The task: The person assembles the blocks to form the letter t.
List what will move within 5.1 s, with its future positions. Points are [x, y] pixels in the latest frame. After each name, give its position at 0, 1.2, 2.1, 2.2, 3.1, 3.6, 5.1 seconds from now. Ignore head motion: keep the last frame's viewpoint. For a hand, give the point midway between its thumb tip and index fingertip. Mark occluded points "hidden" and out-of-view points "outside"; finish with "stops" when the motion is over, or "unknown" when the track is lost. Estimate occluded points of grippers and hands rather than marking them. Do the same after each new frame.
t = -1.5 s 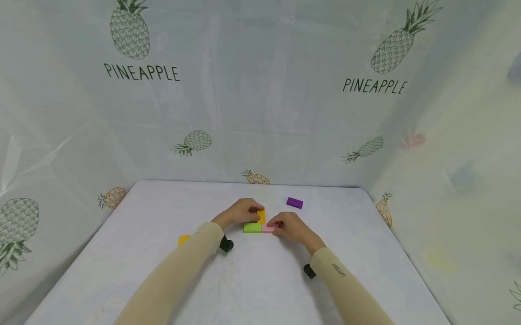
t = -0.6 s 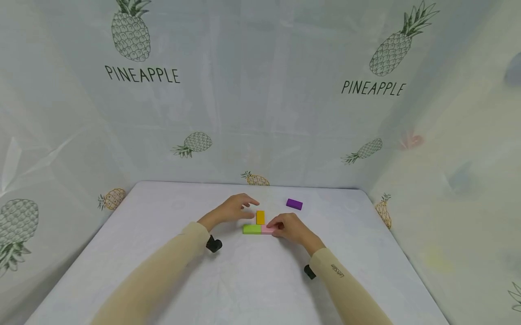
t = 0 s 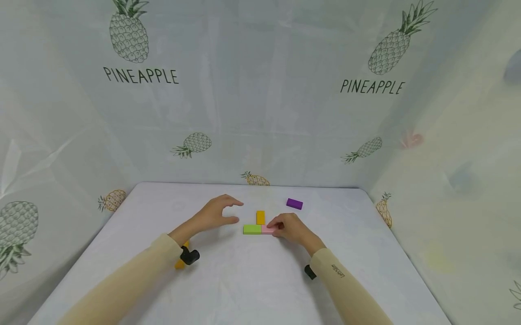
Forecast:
long yellow block: [181, 261] [181, 261] [181, 261] [181, 261] [182, 252] [182, 252] [200, 251]
left hand: [241, 215] [198, 235] [182, 257] [181, 259] [181, 262] [181, 262] [199, 259]

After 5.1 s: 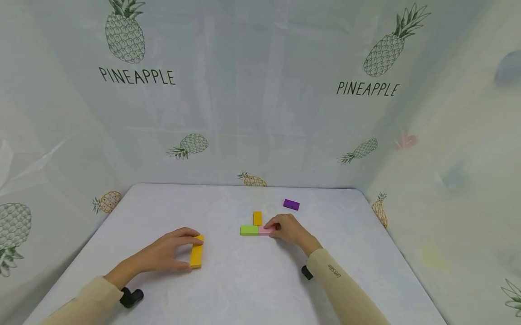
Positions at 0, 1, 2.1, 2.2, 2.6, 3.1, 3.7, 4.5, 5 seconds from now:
long yellow block: [197, 252] [221, 250] [248, 249] [250, 249] [256, 251] stops
left hand: [196, 260] [221, 258] [249, 257] [251, 257] [257, 259] stops

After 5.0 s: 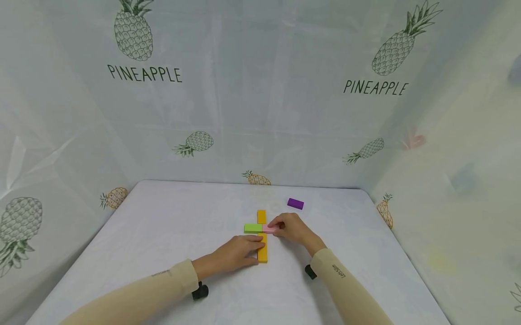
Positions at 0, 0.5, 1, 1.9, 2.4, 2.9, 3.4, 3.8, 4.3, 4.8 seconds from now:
right hand: [272, 233] [272, 233] [272, 233] [272, 233] [272, 233] [272, 233] [282, 232] [302, 245] [319, 260] [321, 269]

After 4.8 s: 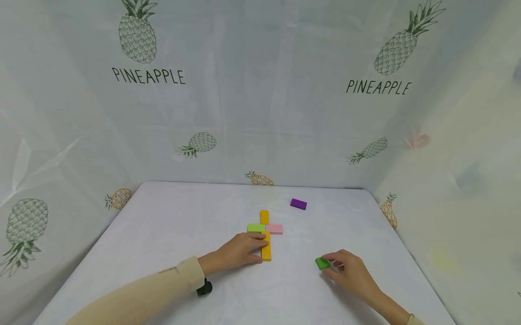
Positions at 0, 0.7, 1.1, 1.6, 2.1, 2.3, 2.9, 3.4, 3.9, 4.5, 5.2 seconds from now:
green square block: [322, 263] [322, 263] [322, 263] [322, 263] [321, 263] [317, 264] [302, 267] [291, 268] [283, 268] [277, 268] [272, 268]
right hand: [325, 270] [324, 272] [324, 272] [325, 272] [324, 271] [320, 272] [304, 274] [292, 276] [284, 276] [277, 277] [273, 275]

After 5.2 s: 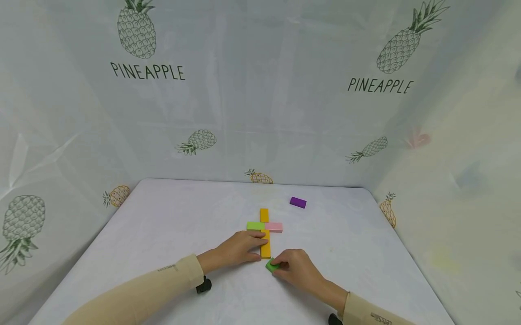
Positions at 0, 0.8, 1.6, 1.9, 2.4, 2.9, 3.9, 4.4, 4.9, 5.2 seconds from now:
right hand: [273, 274] [271, 274] [271, 274] [271, 275] [273, 269] [285, 252] [300, 214] [300, 206] stops

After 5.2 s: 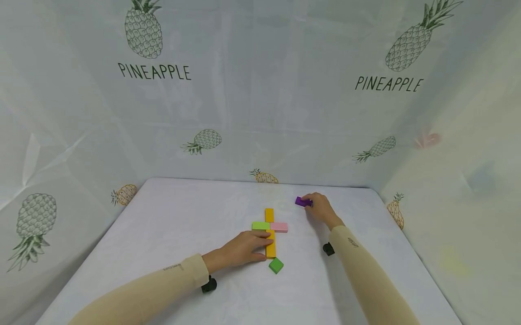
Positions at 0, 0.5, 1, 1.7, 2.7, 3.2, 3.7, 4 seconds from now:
purple block: [304, 202] [304, 202] [303, 203] [304, 209] [308, 231] [307, 243] [301, 260] [299, 264]
right hand: [307, 205] [308, 205] [307, 205] [310, 212] [314, 235] [313, 249] [307, 265] [306, 271]

